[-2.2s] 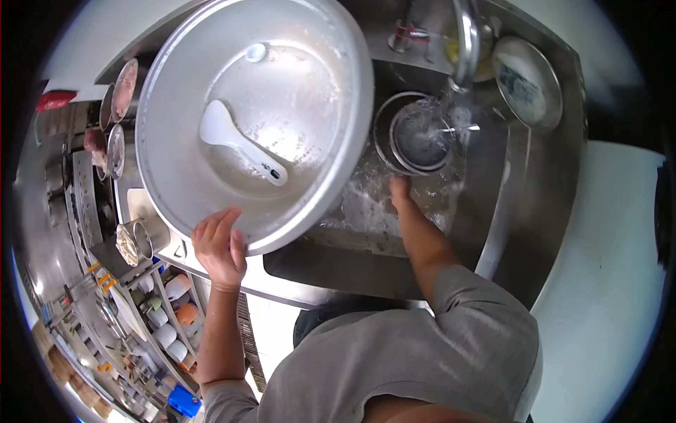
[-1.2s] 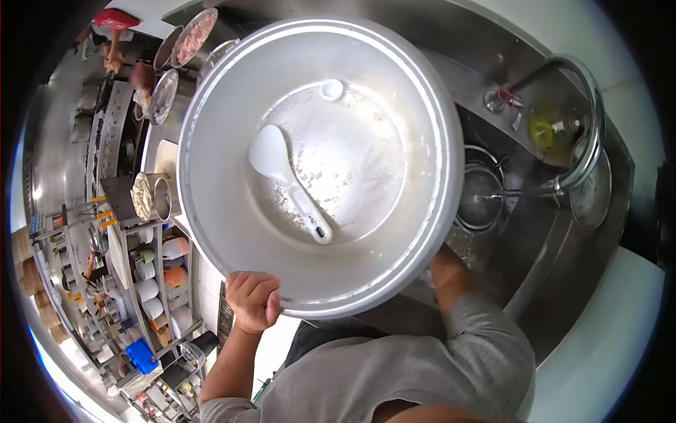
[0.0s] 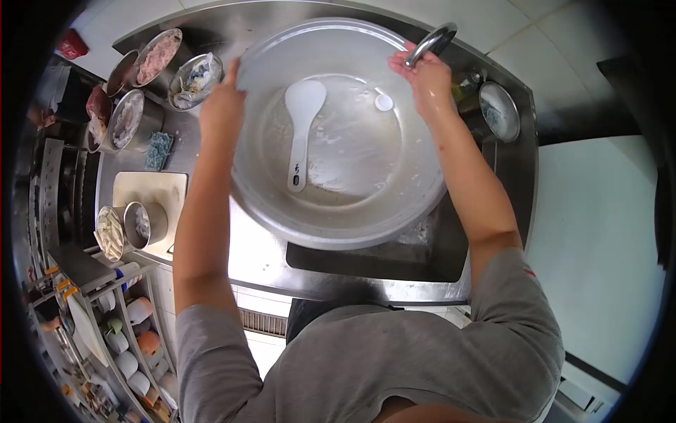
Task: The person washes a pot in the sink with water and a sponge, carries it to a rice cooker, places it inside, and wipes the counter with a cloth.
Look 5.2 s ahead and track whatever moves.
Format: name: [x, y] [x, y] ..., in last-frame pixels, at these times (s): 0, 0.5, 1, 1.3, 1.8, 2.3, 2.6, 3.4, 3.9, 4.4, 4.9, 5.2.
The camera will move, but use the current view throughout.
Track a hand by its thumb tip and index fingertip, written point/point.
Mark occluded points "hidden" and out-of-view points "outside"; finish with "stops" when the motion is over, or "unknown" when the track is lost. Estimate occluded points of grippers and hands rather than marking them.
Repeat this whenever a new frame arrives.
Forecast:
large metal pot: [338, 135] [338, 135] [348, 138] [355, 136] [360, 133] [358, 136] [358, 136] [354, 131] [350, 130] [349, 133] [349, 146] [355, 142]
white rice paddle: [302, 129] [264, 134] [539, 126] [513, 118] [497, 121] stops
left hand: [242, 94]/[236, 61] [254, 74]/[251, 50] [256, 73]/[256, 46] [260, 73]/[257, 46] [277, 57]/[263, 64] [276, 56]/[263, 63] [278, 56]/[265, 61] [274, 54]/[261, 60] [271, 56]/[258, 62] [271, 55]/[258, 62] [270, 58]/[261, 58] [272, 57]/[262, 58]
right hand: [414, 61]/[405, 50] [291, 146]/[296, 119] [527, 108]/[528, 106] [496, 94]/[497, 90] [319, 95]/[322, 79] [273, 147]/[273, 135] [286, 98]/[282, 101] [280, 112]/[277, 121] [302, 126]/[303, 120] [342, 114]/[343, 110] [426, 131]/[425, 125] [273, 168]/[272, 151]

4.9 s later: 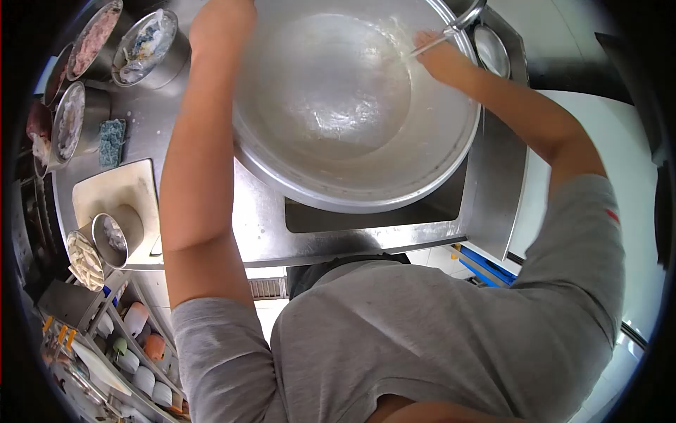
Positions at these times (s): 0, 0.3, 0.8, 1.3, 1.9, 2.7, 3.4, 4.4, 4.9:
large metal pot: [354, 90] [360, 84] [353, 98] [345, 91] [340, 91] [295, 82] [296, 77] [307, 83] [301, 86]
small white cap: hidden hidden hidden hidden hidden [405, 39] [173, 95] hidden hidden
blue-green scouring sponge: [112, 143] [112, 143] [112, 143] [112, 143] [112, 143] [112, 143] [109, 134] [223, 132] hidden
left hand: outside outside outside outside outside [173, 28]/[149, 20] [112, 139]/[112, 133] [178, 25]/[173, 11] [184, 18]/[175, 6]
right hand: [426, 70]/[423, 64] [262, 127]/[254, 106] [330, 154]/[326, 148] [250, 115]/[256, 118] [269, 110]/[266, 105] [408, 31]/[399, 32] [174, 93]/[175, 76] [230, 117]/[228, 109] [200, 122]/[205, 117]

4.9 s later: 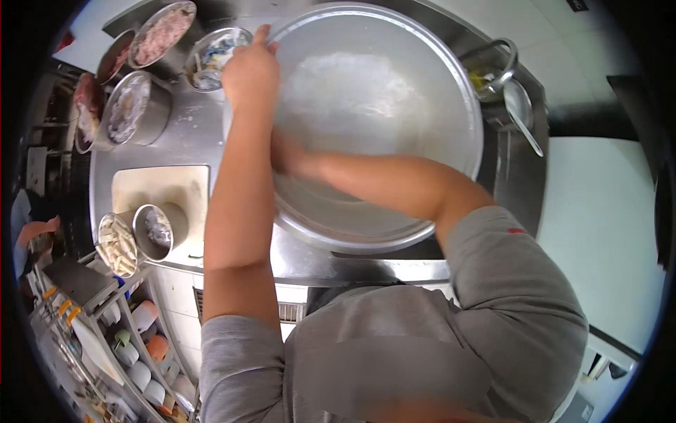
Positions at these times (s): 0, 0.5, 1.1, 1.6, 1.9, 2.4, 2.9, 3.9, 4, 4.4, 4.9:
large metal pot: [361, 127] [355, 138] [352, 140] [349, 136] [351, 133] [349, 139] [347, 139] [349, 142] [348, 139] [345, 144] [342, 145]
blue-green scouring sponge: hidden hidden hidden [370, 84] [321, 138] [320, 157] [327, 76] [335, 186] [352, 174] [345, 213] [343, 77]
right hand: [268, 142]/[270, 139] [366, 62]/[364, 59] [363, 205]/[363, 202] [365, 85]/[366, 82] [333, 131]/[335, 124] [322, 152]/[322, 143] [332, 75]/[335, 72] [348, 184]/[350, 181] [359, 175]/[361, 175] [349, 211]/[354, 209] [345, 76]/[347, 78]

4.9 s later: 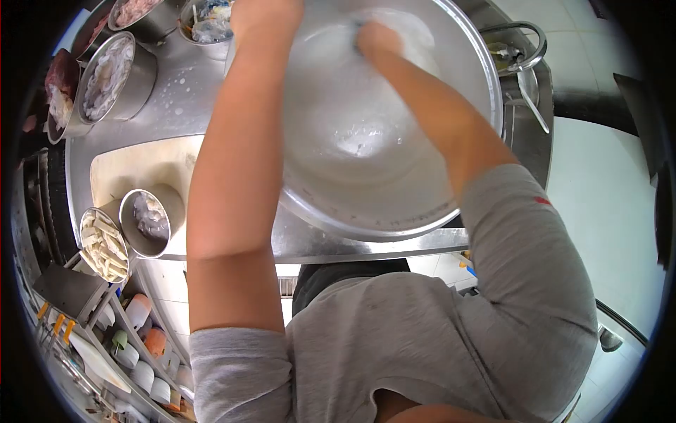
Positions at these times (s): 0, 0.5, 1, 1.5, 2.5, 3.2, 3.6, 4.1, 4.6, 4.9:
large metal pot: [368, 108] [369, 108] [372, 103] [373, 95] [374, 101] [373, 93] [378, 85] [382, 86] stops
blue-green scouring sponge: [361, 37] [335, 158] [373, 60] [307, 109] hidden hidden [321, 163] hidden hidden hidden
right hand: [363, 36]/[364, 38] [346, 155]/[349, 152] [373, 50]/[377, 47] [308, 108]/[297, 100] [287, 64]/[283, 61] [266, 100]/[266, 98] [330, 154]/[319, 150] [424, 12]/outside [420, 59]/[418, 59] [392, 162]/[390, 157]

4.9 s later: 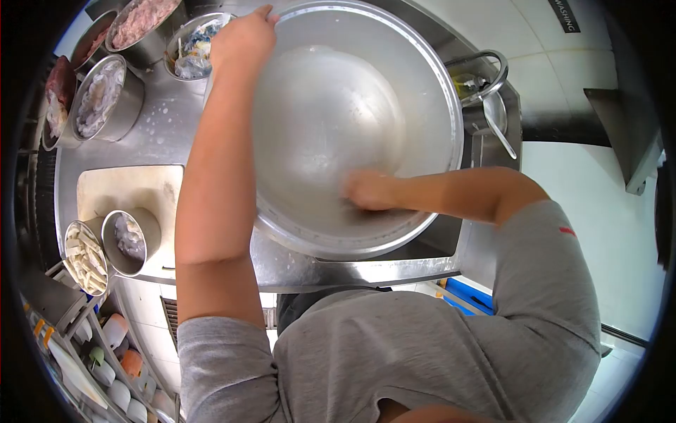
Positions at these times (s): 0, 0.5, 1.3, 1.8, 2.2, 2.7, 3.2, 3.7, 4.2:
large metal pot: [338, 129] [330, 124] [338, 117] [344, 117] [348, 124] [351, 115] [394, 130] [492, 193] [522, 200]
blue-green scouring sponge: hidden [304, 80] hidden hidden hidden [418, 8] [498, 113] stops
left hand: [275, 16]/[266, 7] [265, 20]/[259, 16] [268, 15]/[260, 10] [276, 10]/[270, 4] [280, 13]/[276, 6] [277, 6]/[266, 4] [287, 24]/[271, 21] [375, 137]/[385, 144] [451, 172]/[453, 172]
right hand: [354, 197]/[352, 192] [305, 81]/[307, 75] [290, 32]/[288, 27] [254, 143]/[248, 153] [424, 104]/[406, 87] [441, 13]/outside [477, 163]/[468, 153] [571, 201]/[570, 180] [569, 262]/[589, 232]

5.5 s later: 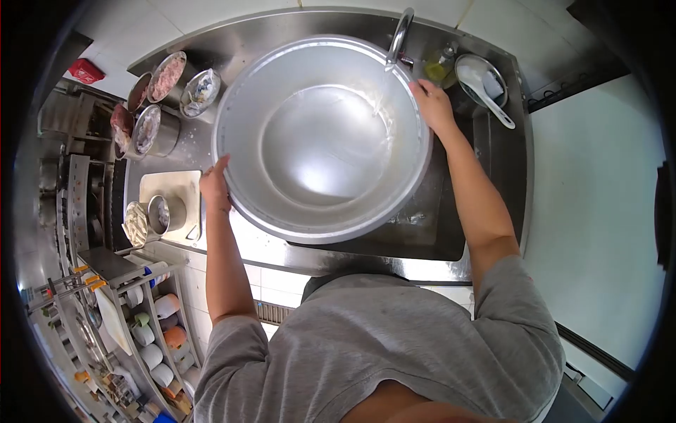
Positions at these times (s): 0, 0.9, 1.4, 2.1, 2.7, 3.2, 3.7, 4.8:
large metal pot: [322, 140] [342, 127] [350, 128] [348, 133] [344, 129] [434, 170] [472, 174] [335, 181]
left hand: [227, 157]/[228, 161] [285, 69]/[271, 66] [290, 66]/[275, 61] [284, 70]/[271, 64] [268, 73]/[259, 72] [327, 119]/[340, 132] [424, 180]/[441, 184] [197, 157]/[210, 167]
right hand: [411, 86]/[419, 80] [315, 168]/[304, 156] [286, 147]/[282, 138] [335, 98]/[335, 91] [438, 147]/[446, 141] [542, 168]/[547, 152] [507, 285]/[519, 245] [441, 198]/[445, 169]

